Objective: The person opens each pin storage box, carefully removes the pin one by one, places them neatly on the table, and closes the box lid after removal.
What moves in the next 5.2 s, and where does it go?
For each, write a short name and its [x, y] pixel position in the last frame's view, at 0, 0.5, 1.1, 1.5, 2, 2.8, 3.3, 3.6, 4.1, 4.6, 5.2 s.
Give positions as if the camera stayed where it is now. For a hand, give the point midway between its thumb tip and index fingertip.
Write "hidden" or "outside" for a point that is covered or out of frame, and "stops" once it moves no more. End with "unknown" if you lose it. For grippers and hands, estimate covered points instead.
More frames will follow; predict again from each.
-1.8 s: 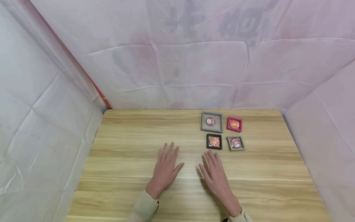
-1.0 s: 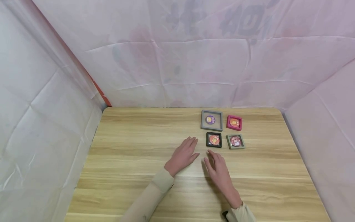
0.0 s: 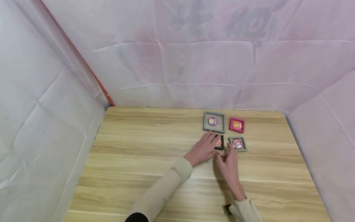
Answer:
small black pin storage box: [218, 142] [219, 142] [217, 145] [211, 147] [201, 152] [191, 157] [189, 159] [190, 161] [191, 162] [191, 162] [188, 159]
round orange pin: [219, 143] [215, 145] [212, 147] [209, 148] [201, 153] [190, 157] [189, 159] [189, 161] [190, 162] [190, 162] [188, 159]
left hand: [225, 145] [226, 143] [223, 144] [217, 147] [208, 153] [199, 158] [198, 159] [198, 160] [199, 162] [200, 162] [196, 160]
right hand: [230, 150] [228, 149] [225, 149] [220, 150] [214, 152] [204, 156] stops

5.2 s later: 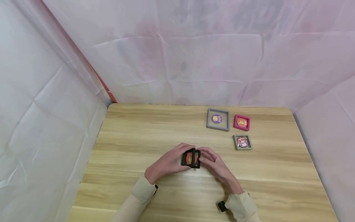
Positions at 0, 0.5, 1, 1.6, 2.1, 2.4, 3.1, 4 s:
small black pin storage box: [191, 158] [183, 158] [178, 157] [168, 154] [162, 153] [159, 153] [158, 153] [155, 154]
round orange pin: [191, 158] [184, 158] [179, 157] [170, 155] [163, 153] [161, 153] stops
left hand: [199, 159] [190, 158] [180, 157] [166, 155] [159, 154] stops
right hand: [205, 155] [194, 159] [188, 159] [181, 157] [174, 156] [172, 156] [169, 155] [163, 156]

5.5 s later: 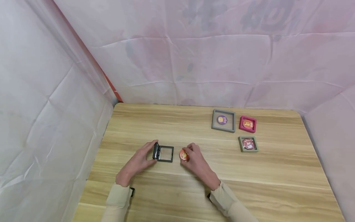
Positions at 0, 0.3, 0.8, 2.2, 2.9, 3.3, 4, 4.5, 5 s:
round orange pin: [184, 155] [188, 155] [196, 155] [215, 156] stops
right hand: [188, 157] [192, 157] [200, 157] [221, 157] [220, 157] [221, 157] [211, 151] [195, 151] [185, 151]

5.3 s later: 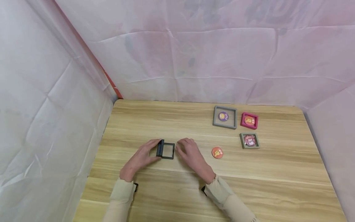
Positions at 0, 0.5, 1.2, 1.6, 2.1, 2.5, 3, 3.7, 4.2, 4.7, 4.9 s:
small black pin storage box: [166, 150] [165, 149] [165, 147] [166, 149] [167, 148] [167, 149] [168, 148] [170, 148] [172, 146] stops
left hand: [165, 151] [167, 150] [168, 151] [169, 151] [170, 152] [171, 152] [172, 152] [172, 152] [174, 152] [188, 143] [195, 140]
right hand: [181, 146] [174, 145] [173, 146] [174, 145] [175, 145] [176, 145] [176, 146] [176, 146] [176, 143] [187, 138] [194, 137]

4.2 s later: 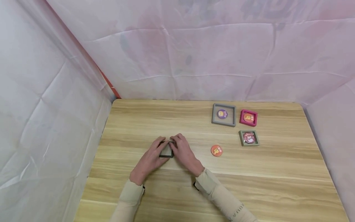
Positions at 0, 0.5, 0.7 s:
left hand: [173, 151] [186, 142] [194, 138]
right hand: [175, 142] [186, 137] [193, 135]

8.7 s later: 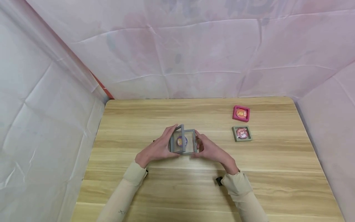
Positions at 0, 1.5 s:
left hand: [183, 141] [176, 146]

